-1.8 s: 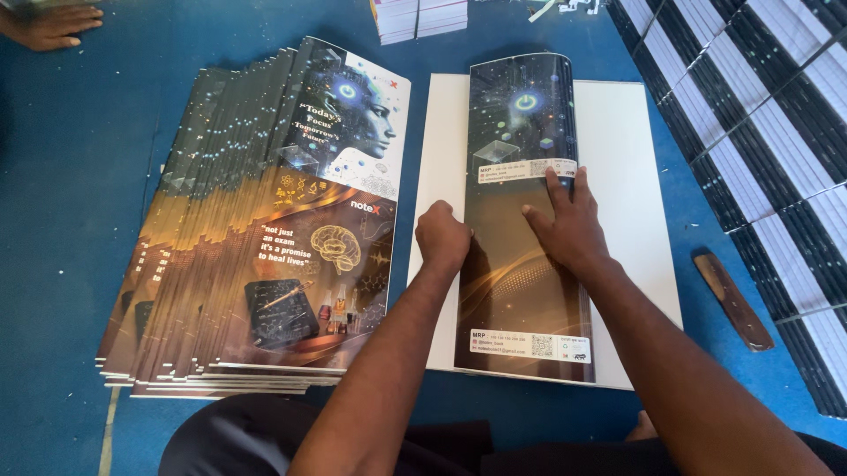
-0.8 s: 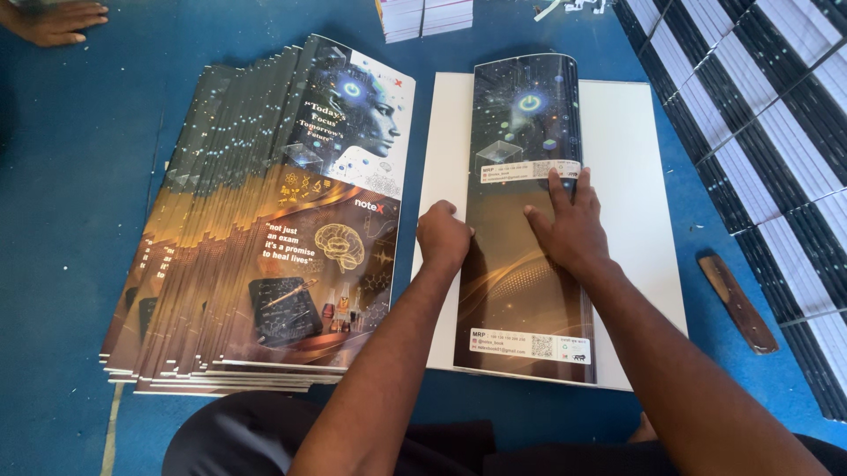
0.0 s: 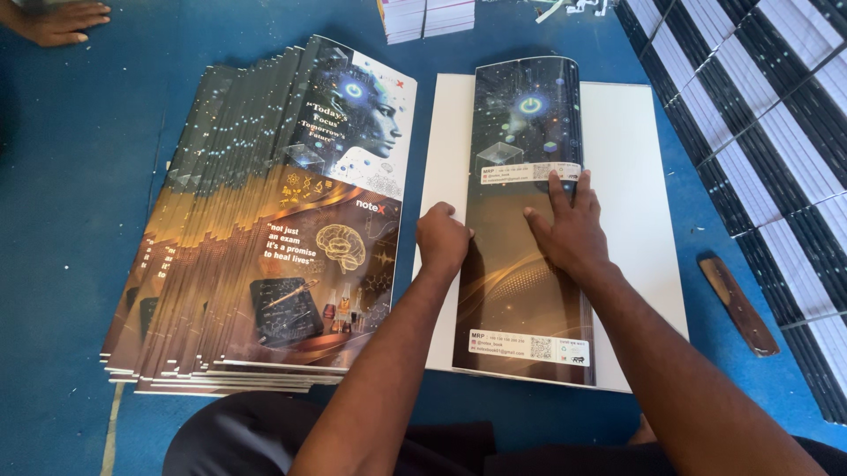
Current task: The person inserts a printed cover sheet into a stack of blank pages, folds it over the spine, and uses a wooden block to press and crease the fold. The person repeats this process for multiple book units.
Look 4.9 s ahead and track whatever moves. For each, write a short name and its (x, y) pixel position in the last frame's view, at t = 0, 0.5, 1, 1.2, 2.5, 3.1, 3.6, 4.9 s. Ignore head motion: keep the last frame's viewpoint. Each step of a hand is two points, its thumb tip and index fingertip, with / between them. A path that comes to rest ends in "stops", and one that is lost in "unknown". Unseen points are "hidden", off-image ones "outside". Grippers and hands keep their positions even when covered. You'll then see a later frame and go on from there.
flat brown wooden block: (738, 305) (738, 305) (738, 305) (738, 305) hidden hidden (743, 285) (584, 247)
left hand: (469, 231)/(451, 211) (460, 228)/(455, 207) (472, 224)/(480, 216) (482, 226)/(483, 221) (525, 278)/(518, 205) (515, 282)/(513, 210) (515, 283)/(515, 206) (514, 284)/(513, 204)
right hand: (526, 214)/(555, 172) (526, 214)/(554, 173) (525, 216)/(553, 175) (526, 218)/(551, 180) (537, 213)/(561, 184) (674, 246)/(679, 222) (710, 268)/(742, 250) (585, 267)/(569, 232)

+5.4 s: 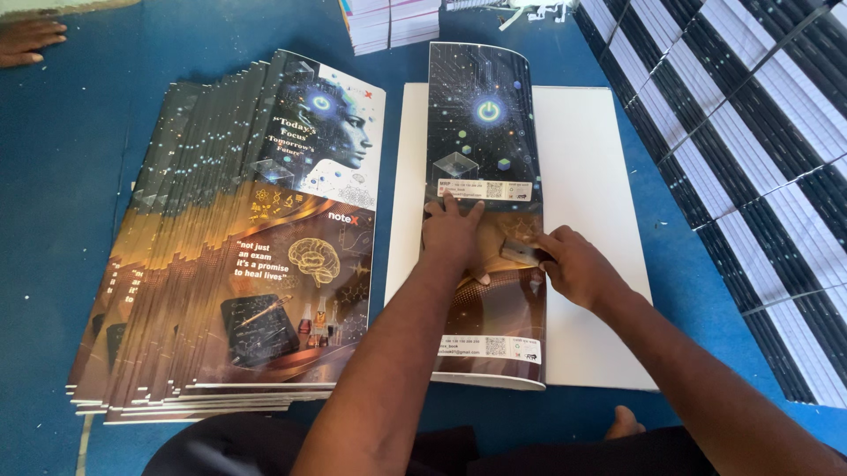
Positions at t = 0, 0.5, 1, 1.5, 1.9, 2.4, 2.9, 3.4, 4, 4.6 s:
flat brown wooden block: (535, 255) (537, 227) (536, 190) (536, 163) (539, 139) (538, 112) (538, 95) (536, 93) (534, 134) (533, 193)
right hand: (545, 263)/(533, 242) (550, 237)/(536, 211) (547, 202)/(536, 179) (545, 174)/(536, 150) (545, 151)/(540, 127) (542, 121)/(542, 98) (544, 102)/(542, 84) (542, 99)/(540, 82) (537, 141)/(533, 123) (541, 199)/(531, 179)

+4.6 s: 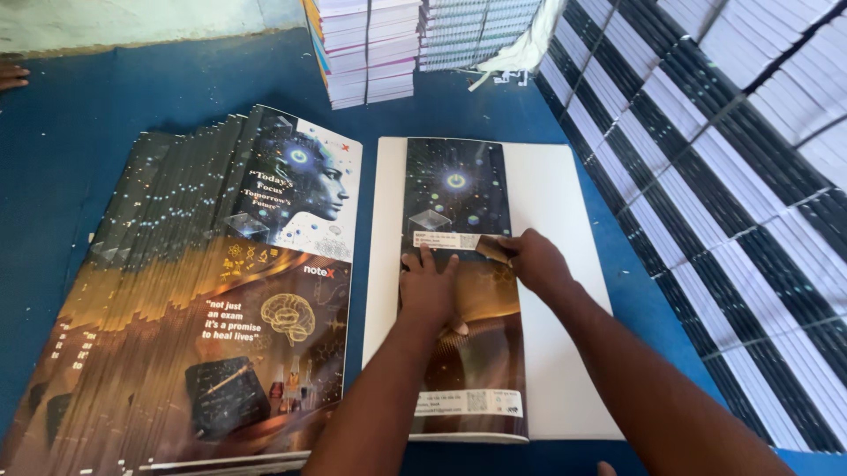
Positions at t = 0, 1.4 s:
flat brown wooden block: (503, 251) (512, 336)
right hand: (510, 258)/(501, 239) (519, 338)/(515, 325)

